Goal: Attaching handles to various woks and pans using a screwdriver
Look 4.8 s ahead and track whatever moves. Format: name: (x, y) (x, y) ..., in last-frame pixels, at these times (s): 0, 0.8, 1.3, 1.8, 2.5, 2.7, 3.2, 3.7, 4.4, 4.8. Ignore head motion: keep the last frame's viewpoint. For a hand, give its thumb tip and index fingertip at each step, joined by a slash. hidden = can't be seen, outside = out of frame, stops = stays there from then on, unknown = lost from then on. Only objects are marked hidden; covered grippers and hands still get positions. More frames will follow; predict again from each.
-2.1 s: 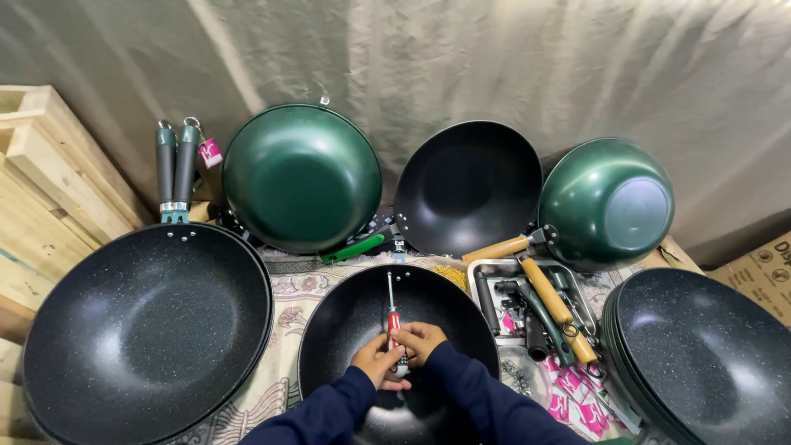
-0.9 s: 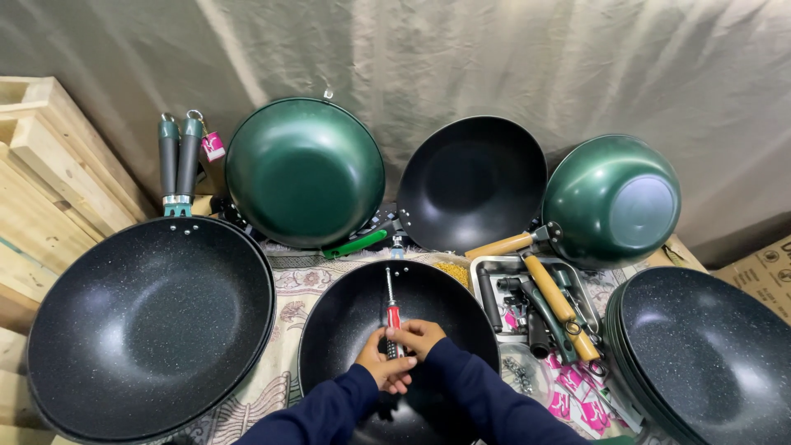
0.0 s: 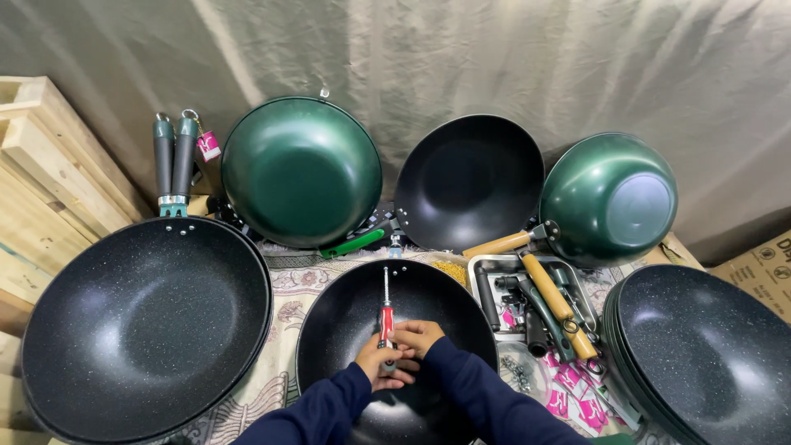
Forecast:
right hand: (389, 335)/(386, 332) (381, 344)/(379, 334) (383, 342)/(382, 330) (385, 339)/(384, 328) (384, 343)/(386, 322) (389, 338)/(387, 320) (389, 333)/(394, 311) (390, 330)/(391, 312) (389, 335)/(390, 310) (387, 331)/(393, 306)

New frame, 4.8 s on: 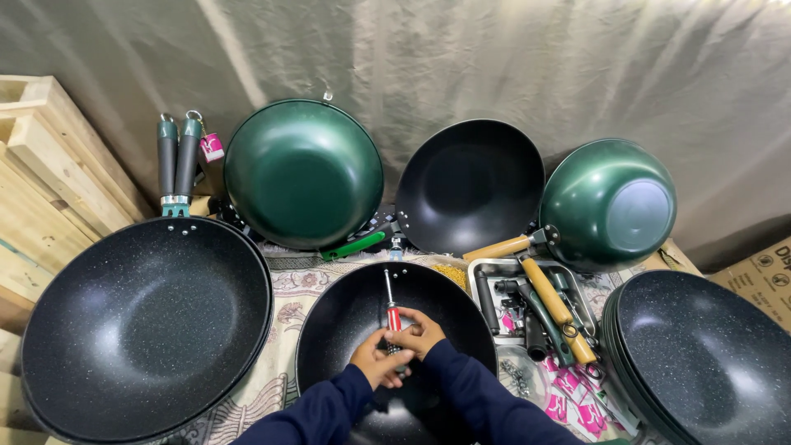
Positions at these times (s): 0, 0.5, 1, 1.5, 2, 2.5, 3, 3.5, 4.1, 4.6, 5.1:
left hand: (412, 353)/(399, 333) (410, 353)/(398, 329) (412, 356)/(400, 330) (415, 365)/(405, 337) (415, 363)/(403, 331) (415, 363)/(405, 334) (415, 361)/(403, 340) (418, 370)/(397, 334) (414, 369)/(394, 335) (414, 363)/(396, 336) (410, 363)/(394, 331)
right hand: (387, 336)/(394, 310) (389, 337)/(393, 318) (389, 338)/(389, 321) (391, 328)/(392, 332) (394, 326)/(391, 329) (394, 325)/(392, 330) (388, 340)/(396, 332) (387, 345)/(393, 335) (388, 343)/(397, 348) stops

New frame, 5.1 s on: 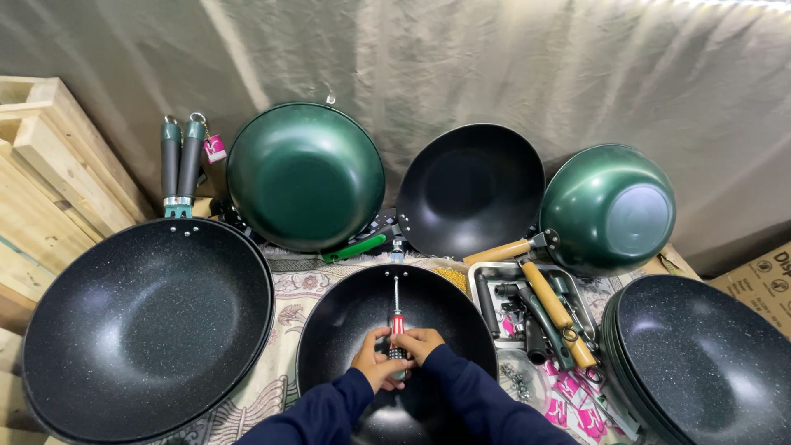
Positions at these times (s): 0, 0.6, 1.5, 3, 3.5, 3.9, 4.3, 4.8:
right hand: (392, 337)/(394, 347) (395, 329)/(397, 346) (398, 330)/(400, 345) (394, 333)/(396, 342) (394, 334)/(393, 339) (392, 335)/(392, 340) (395, 332)/(393, 330) (396, 331)/(394, 332)

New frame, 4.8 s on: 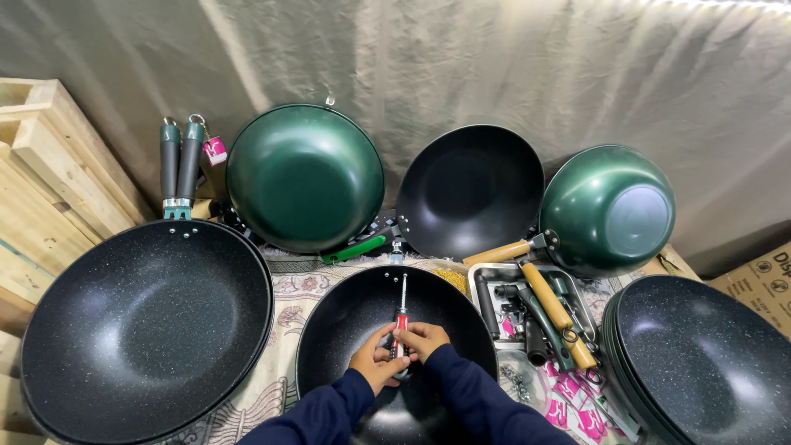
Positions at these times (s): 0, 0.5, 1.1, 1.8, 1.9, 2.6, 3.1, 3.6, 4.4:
left hand: (408, 360)/(394, 324) (410, 366)/(396, 328) (411, 362)/(397, 335) (404, 366)/(393, 332) (408, 365)/(394, 331) (411, 366)/(396, 341) stops
right hand: (395, 332)/(393, 333) (395, 327)/(394, 333) (392, 331)/(404, 345) (397, 328)/(397, 336) (398, 325)/(400, 340) (393, 330)/(398, 337) (392, 330)/(400, 335) (393, 330)/(399, 332) (397, 328)/(395, 330)

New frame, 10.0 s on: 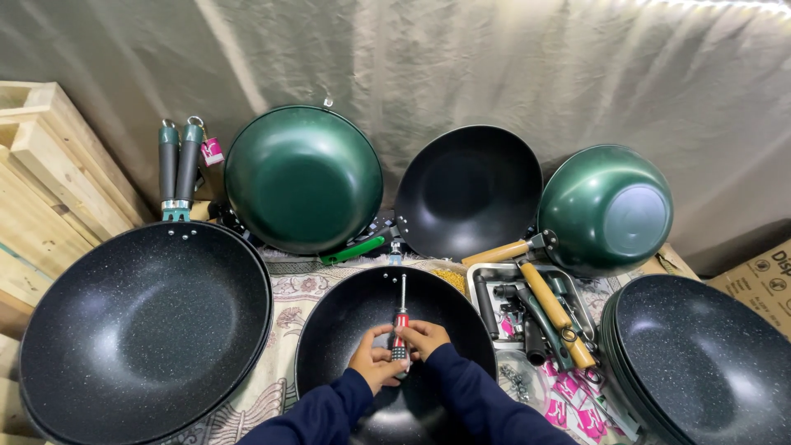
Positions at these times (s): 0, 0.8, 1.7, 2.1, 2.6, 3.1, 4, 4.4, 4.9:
red and white striped screwdriver: (402, 326) (481, 280) (490, 279) (493, 280) (504, 285) (515, 287) (519, 295) stops
black pan handle grip: (486, 309) (486, 309) (486, 309) (486, 309) hidden hidden (472, 266) (438, 308) (424, 310)
left hand: (407, 363)/(392, 330) (492, 327)/(473, 279) (497, 358)/(514, 324) (494, 314)/(500, 304) (494, 295)/(493, 282) (490, 302)/(486, 297) (474, 286)/(447, 266) (448, 320)/(441, 297) (445, 317)/(436, 293)
right hand: (396, 329)/(395, 330) (465, 288)/(467, 274) (486, 305)/(484, 295) (492, 302)/(494, 300) (496, 302)/(495, 306) (504, 309)/(499, 315) (475, 290)/(487, 276) (436, 333)/(432, 306) (433, 321)/(433, 294)

